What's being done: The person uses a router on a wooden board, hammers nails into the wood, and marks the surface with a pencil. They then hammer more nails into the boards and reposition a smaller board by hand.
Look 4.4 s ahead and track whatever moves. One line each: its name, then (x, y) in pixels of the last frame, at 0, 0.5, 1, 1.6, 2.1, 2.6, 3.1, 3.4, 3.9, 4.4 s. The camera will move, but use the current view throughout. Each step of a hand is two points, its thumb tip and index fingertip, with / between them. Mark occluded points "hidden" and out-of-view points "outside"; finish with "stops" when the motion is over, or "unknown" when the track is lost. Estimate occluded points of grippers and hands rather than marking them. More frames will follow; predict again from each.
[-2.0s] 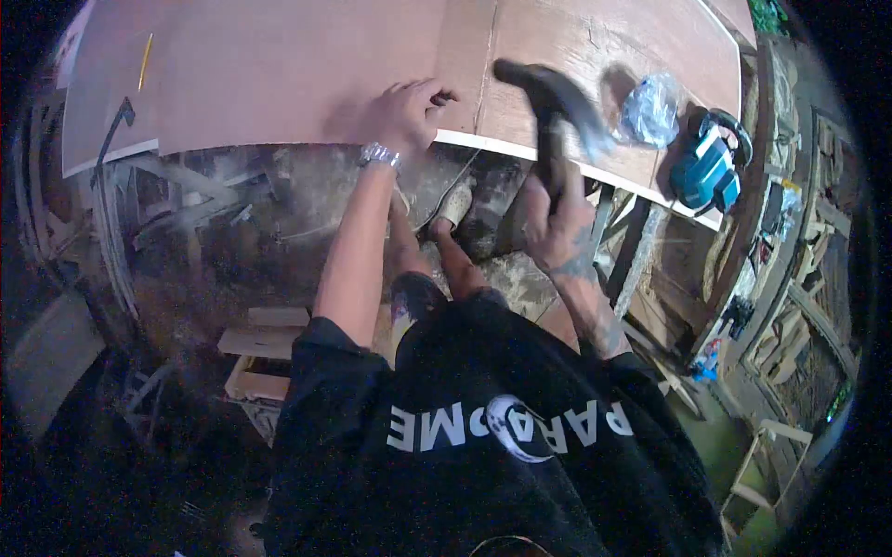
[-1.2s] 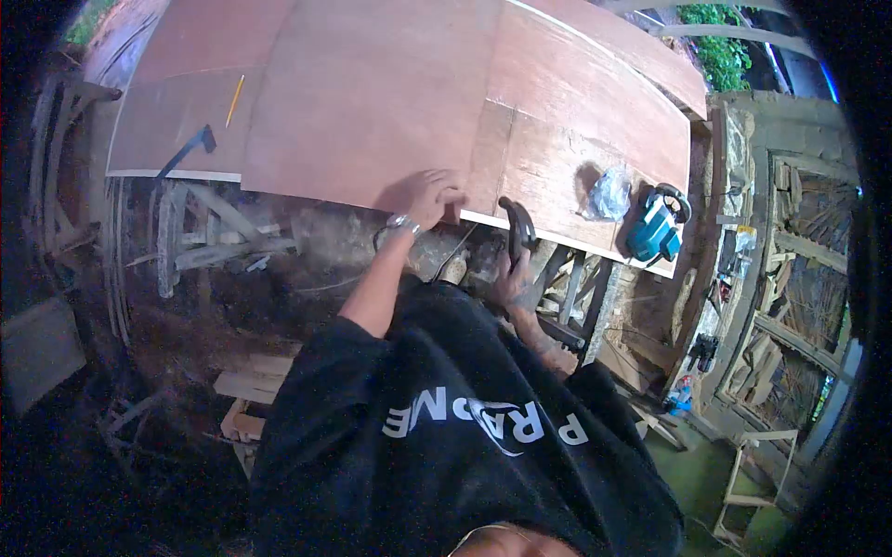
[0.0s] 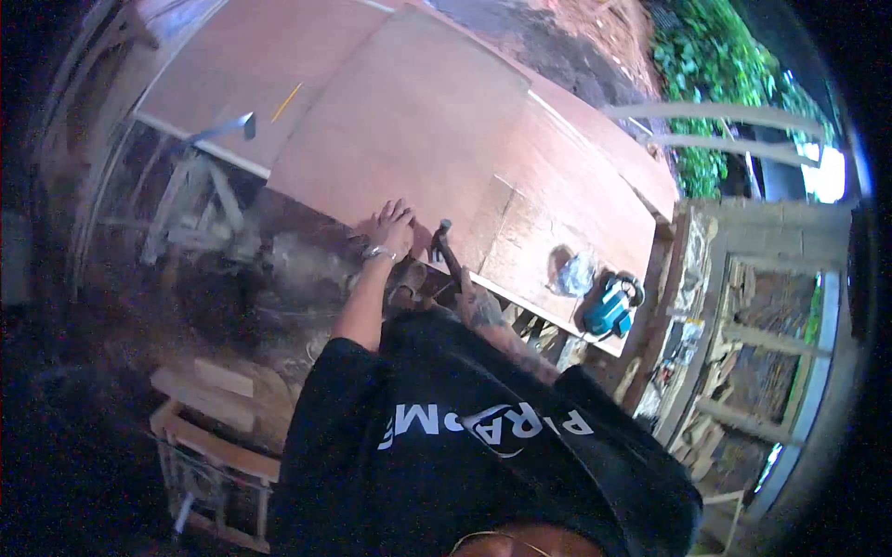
claw hammer: (449, 255) (462, 256) (464, 239) (486, 219) (532, 113) (524, 86) (545, 70) (539, 84) (559, 148) (528, 237)
left hand: (406, 237)/(411, 213) (413, 228)/(407, 206) (422, 243)/(423, 225) (444, 248)/(441, 244) (472, 121)/(471, 122) (505, 83)/(504, 81) (494, 85)/(499, 78) (502, 83)/(504, 78) (520, 135)/(522, 139) (485, 238)/(490, 236)
right hand: (455, 295)/(469, 268) (467, 277)/(471, 268) (466, 248)/(478, 250) (499, 211)/(487, 217) (537, 104)/(543, 103) (550, 44)/(544, 53) (560, 44)/(554, 55) (555, 65)/(554, 70) (592, 127)/(587, 138) (534, 213)/(538, 219)

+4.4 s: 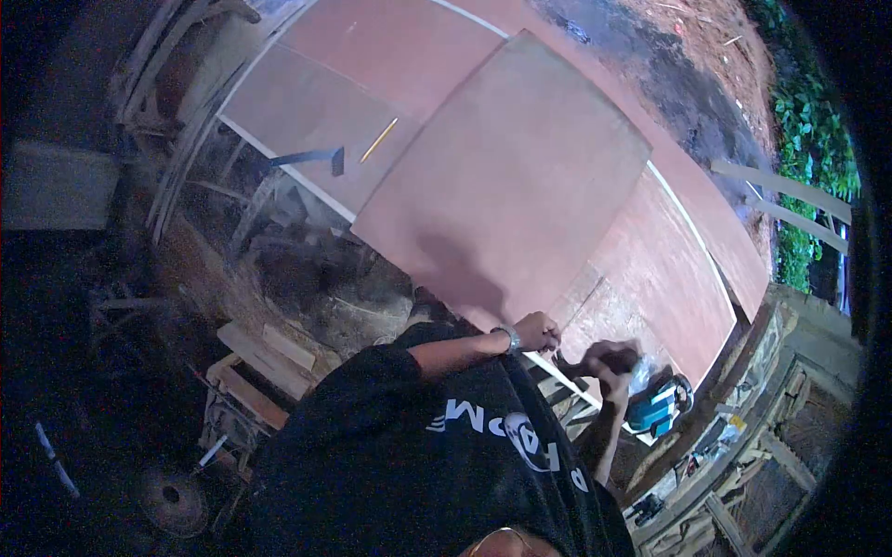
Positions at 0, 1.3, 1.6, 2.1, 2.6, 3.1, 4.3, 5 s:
smaller plywood board: (509, 181) (513, 182) (523, 188) (462, 145) (420, 113) (410, 97) (385, 107) (378, 133)
yellow pencil: (378, 139) (378, 139) (378, 139) (335, 85) (305, 67) (297, 73) stops
metal try square: (309, 157) (309, 157) (309, 157) (274, 140) (264, 130) (249, 142) stops
left hand: (553, 342)/(559, 341) (376, 178)/(373, 177) (388, 157)/(391, 143) (331, 106)/(333, 95) (305, 80)/(306, 71) (296, 88)/(296, 86) (364, 151)/(364, 146) (444, 223)/(446, 218)
right hand: (597, 363)/(600, 364) (556, 285)/(549, 290) (565, 296)/(562, 314) (504, 233)/(498, 256) (446, 222)/(447, 224) (417, 192)/(420, 208) (440, 202)/(436, 215) (571, 375)/(566, 383)

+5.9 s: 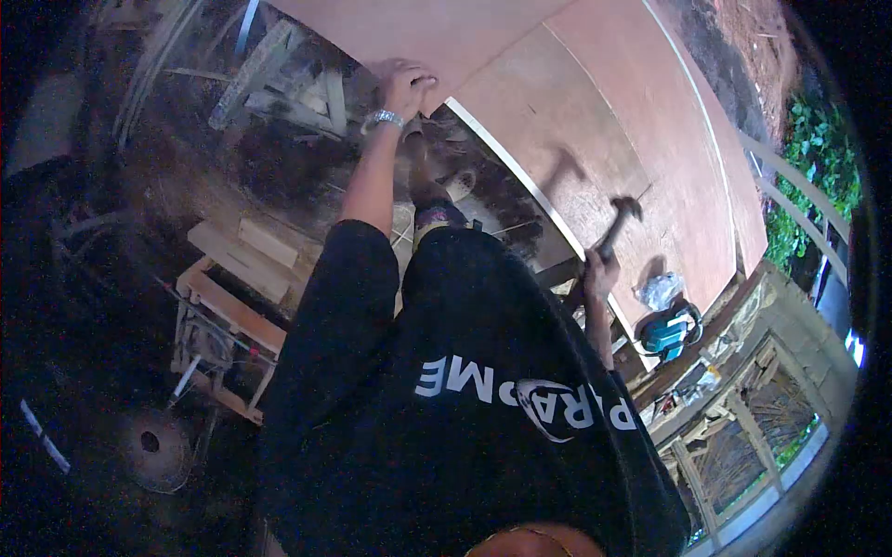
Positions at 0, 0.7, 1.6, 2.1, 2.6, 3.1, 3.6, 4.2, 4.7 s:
claw hammer: (612, 234) (464, 101) (547, 200) (538, 169) (516, 136) (501, 125) (466, 114) (502, 116) (605, 224)
left hand: (430, 82)/(430, 76) (425, 87)/(430, 81) (425, 89)/(417, 92) (420, 91)/(416, 96) (423, 89)/(418, 93) (419, 90)/(415, 92) (422, 88)/(419, 92) (423, 84)/(412, 89) (516, 115)/(526, 103)
right hand: (591, 249)/(593, 254) (464, 128)/(476, 128) (536, 215)/(543, 221) (524, 192)/(534, 194) (507, 159)/(516, 164) (493, 151)/(502, 149) (465, 143)/(474, 134) (495, 143)/(500, 141) (591, 236)/(587, 244)

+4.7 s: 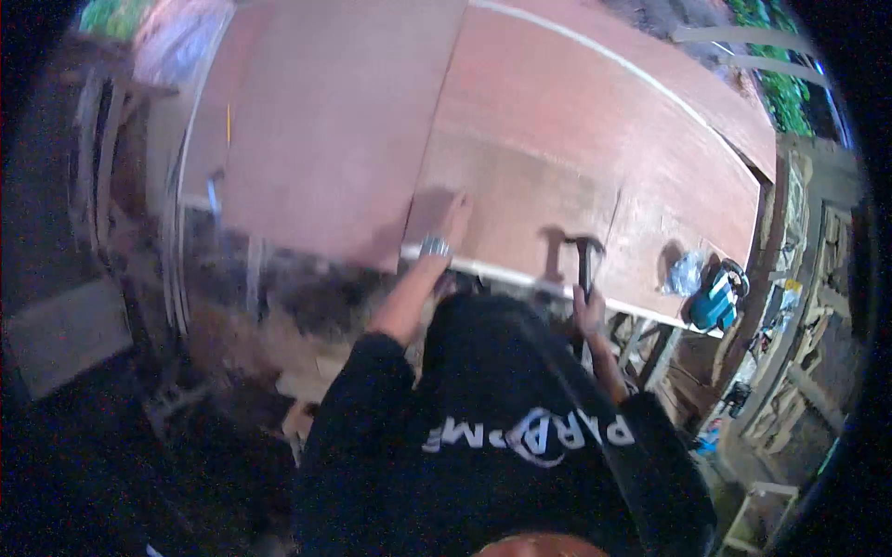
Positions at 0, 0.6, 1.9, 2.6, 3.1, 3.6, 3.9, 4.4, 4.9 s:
claw hammer: (584, 269) (585, 263) (588, 248) (515, 6) outside outside outside outside outside
smaller plywood board: (334, 125) (334, 125) (341, 79) (345, 67) stops
left hand: (462, 216)/(465, 199) (452, 5)/(452, 5) outside outside outside outside (464, 12)/outside (465, 7)/outside (461, 4)/outside
right hand: (578, 285)/(580, 290) (579, 278)/(586, 286) (584, 261)/(594, 273) (508, 12)/(512, 25) (470, 2)/(479, 5) outside outside outside outside

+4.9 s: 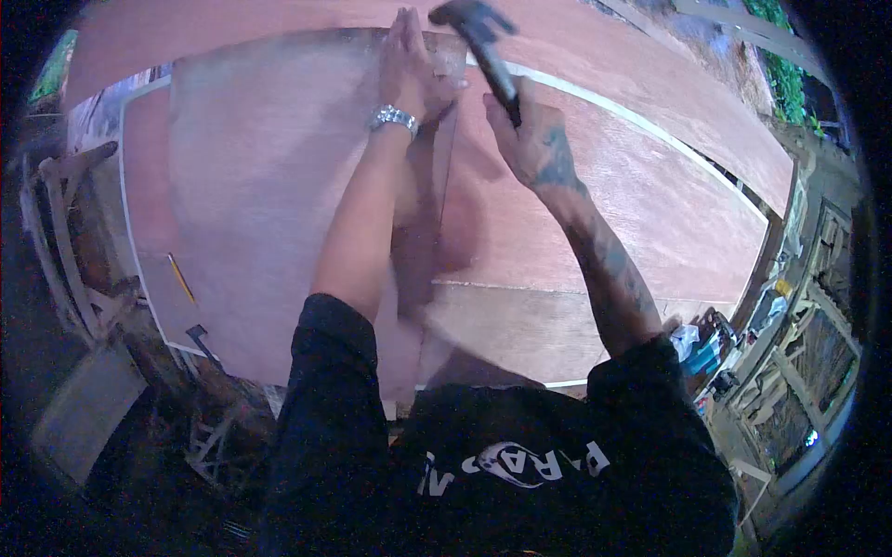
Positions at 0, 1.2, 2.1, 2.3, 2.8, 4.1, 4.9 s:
claw hammer: (493, 67) (513, 77) (509, 39) (493, 79) (504, 70) (605, 341) (606, 347)
teal electric router: (705, 345) (705, 345) (705, 345) (705, 345) (705, 345) (705, 345) (698, 327)
left hand: (456, 77)/(407, 7) (462, 78)/(410, 16) (462, 83)/(412, 17) (457, 81)/(411, 19) (457, 74)/(414, 16) (418, 402)/(403, 392) (464, 440)/(454, 438)
right hand: (489, 98)/(505, 91) (497, 74)/(504, 96) (485, 55)/(505, 60) (478, 95)/(495, 90) (482, 103)/(493, 100) (625, 379)/(630, 374) (710, 350)/(706, 345)

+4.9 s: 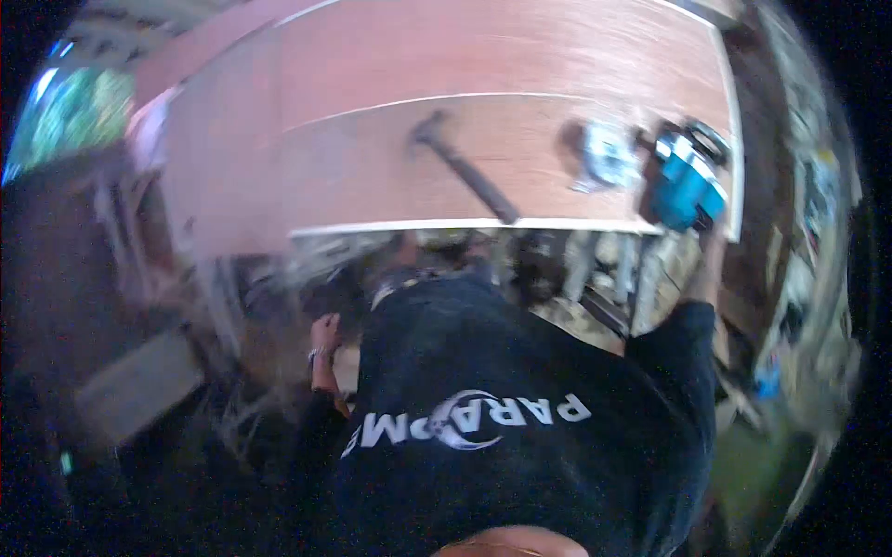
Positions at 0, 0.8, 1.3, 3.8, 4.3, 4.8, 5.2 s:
teal electric router: (686, 177) (652, 241) (325, 316) hidden hidden (338, 198) (339, 193)
left hand: (340, 316)/(338, 319) (329, 294)/(330, 299) (318, 299)/(326, 288) unknown
right hand: (717, 201)/(713, 203) (688, 261)/(690, 259) (312, 347)/(329, 344) unknown

